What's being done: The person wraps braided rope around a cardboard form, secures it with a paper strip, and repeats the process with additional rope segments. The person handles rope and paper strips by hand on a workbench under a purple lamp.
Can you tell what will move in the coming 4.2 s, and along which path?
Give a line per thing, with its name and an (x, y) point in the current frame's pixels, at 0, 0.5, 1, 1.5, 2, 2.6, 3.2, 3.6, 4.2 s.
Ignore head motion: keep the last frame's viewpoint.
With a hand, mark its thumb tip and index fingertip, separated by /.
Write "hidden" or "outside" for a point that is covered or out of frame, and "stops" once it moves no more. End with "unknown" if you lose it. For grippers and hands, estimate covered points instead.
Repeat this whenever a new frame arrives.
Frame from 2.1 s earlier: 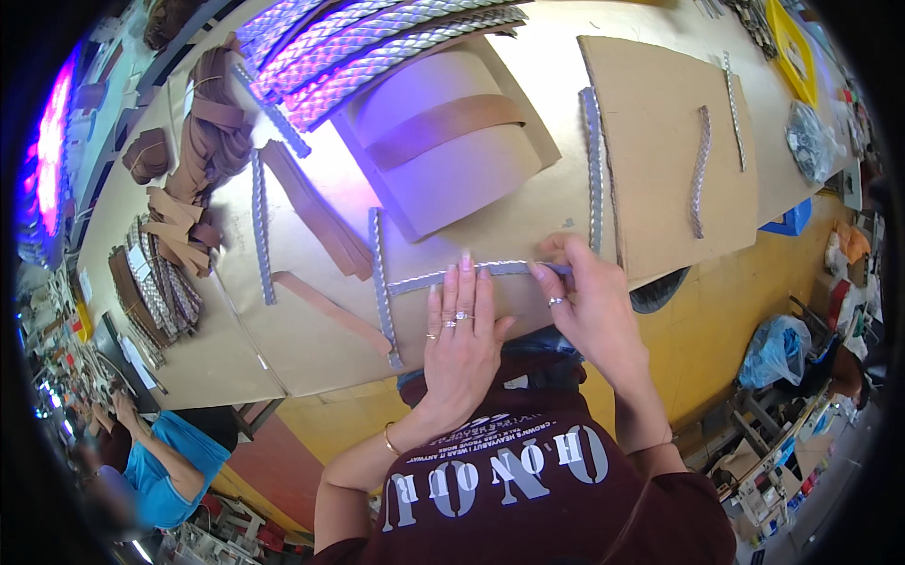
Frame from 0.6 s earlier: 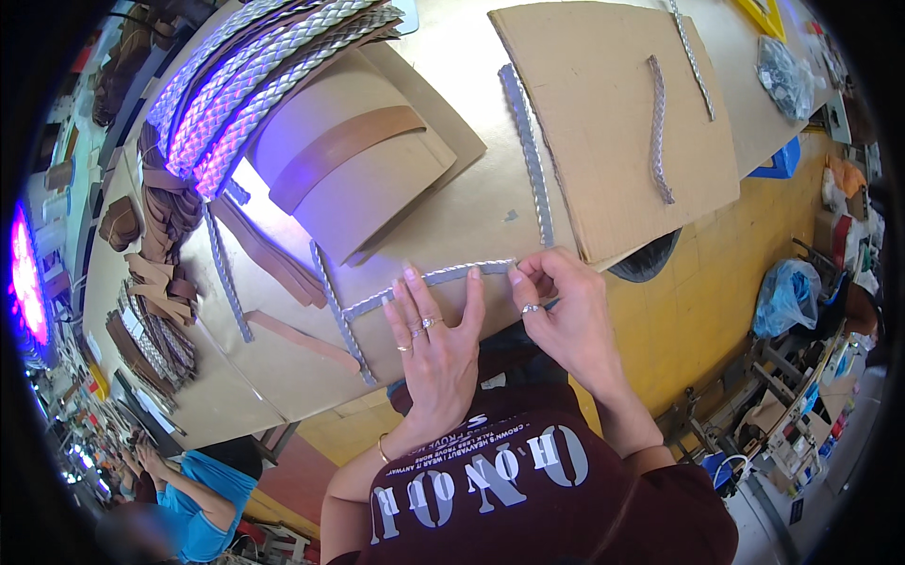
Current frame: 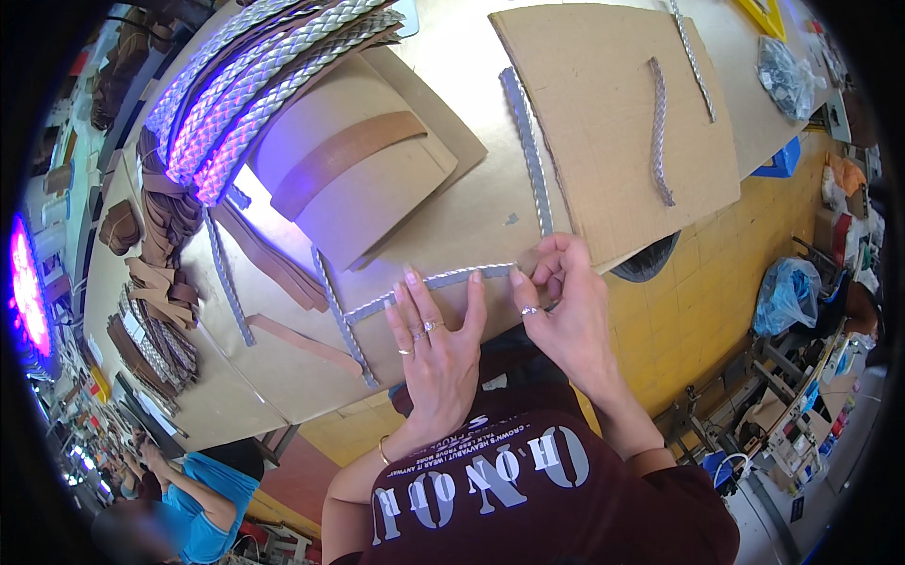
silver braided strip: (433, 281) (432, 281) (443, 268) (373, 291) (294, 188) (259, 188) (293, 100) (310, 208) (347, 183)
left hand: (447, 320)/(472, 273) (451, 319)/(462, 277) (415, 304)/(420, 278) (298, 315)/(287, 259) (240, 211)/(233, 138) (233, 232)/(223, 171) (261, 227)/(288, 166) (273, 231)/(296, 177) (398, 251)/(352, 199)
right hand: (525, 279)/(534, 274) (512, 296)/(507, 265) (496, 290)/(502, 249) (451, 297)/(440, 247) (383, 200)/(369, 115) (257, 151)/(269, 134) outside (350, 195)/(351, 148) (330, 182)/(363, 157)

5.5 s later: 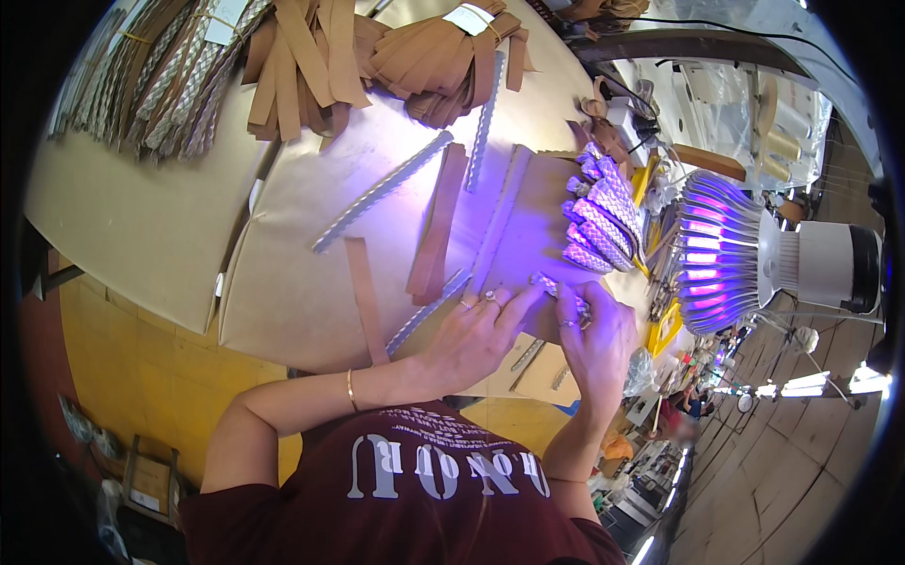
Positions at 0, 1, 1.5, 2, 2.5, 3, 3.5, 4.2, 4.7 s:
silver braided strip: (552, 287) (544, 290) (538, 279) (544, 285) (534, 277) (539, 285) (527, 283) (510, 280) (537, 296)
left hand: (512, 326)/(539, 284) (496, 317)/(521, 272) (505, 335)/(540, 284) (513, 332)/(539, 275) (522, 339)/(542, 275) (520, 340)/(548, 283) (518, 342)/(537, 293) (521, 340)/(527, 292) (512, 340)/(543, 308)
right hand: (562, 287)/(575, 297) (570, 297)/(572, 308) (561, 288)/(565, 292) (579, 297)/(572, 303) (562, 285)/(550, 293) (577, 293)/(560, 300) (569, 291)/(549, 303) (541, 287)/(537, 308) (573, 302)/(565, 302)

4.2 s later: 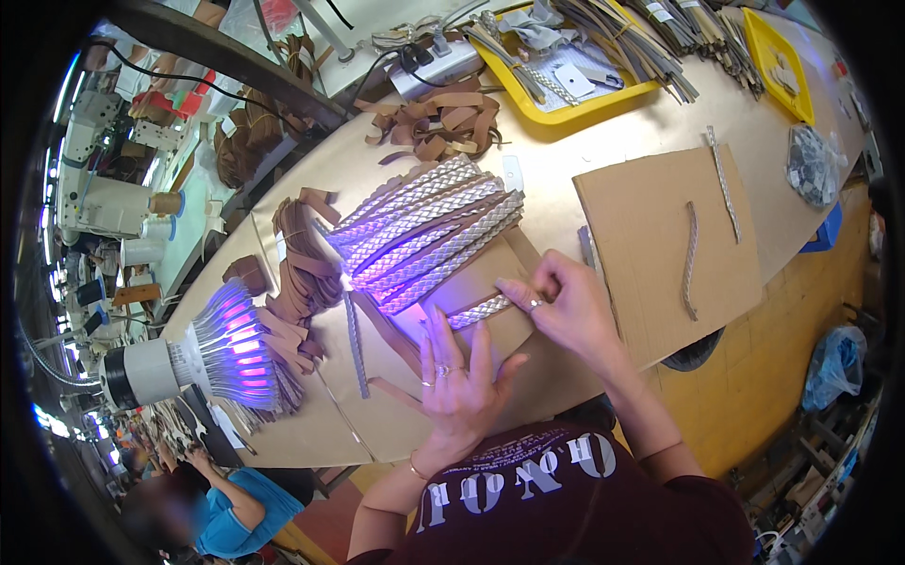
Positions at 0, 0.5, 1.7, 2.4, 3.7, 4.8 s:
silver braided strip: (478, 311) (489, 313) (445, 261) stops
silver braided strip: hidden hidden (447, 351) (450, 400) (484, 372) (525, 397)
left hand: (524, 352)/(476, 318) (508, 362)/(472, 334) (459, 347)/(443, 342) (399, 410)/(423, 365) (422, 372)/(424, 345) (516, 402)/(504, 343)
right hand: (511, 285)/(543, 295) (508, 292)/(518, 290) (534, 344)/(542, 338) (525, 377)/(505, 377) (553, 376)/(554, 349) (549, 392)/(542, 361)

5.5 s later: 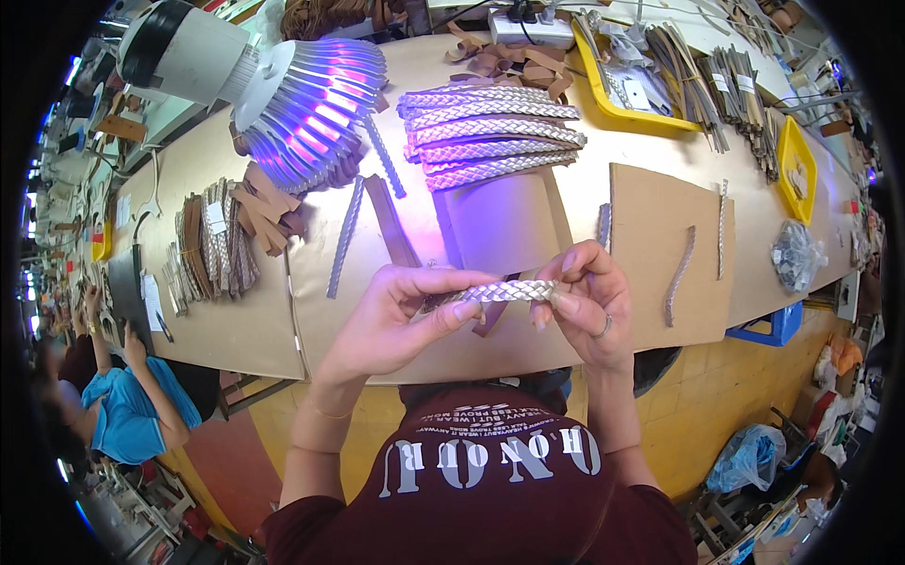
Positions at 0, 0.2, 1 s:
silver braided strip: (502, 291) (500, 277) (501, 319)
left hand: (479, 310)/(497, 280) (468, 300)/(488, 269) (479, 330)/(496, 304)
right hand: (564, 299)/(566, 266) (551, 294)/(553, 260) (544, 309)/(562, 277)

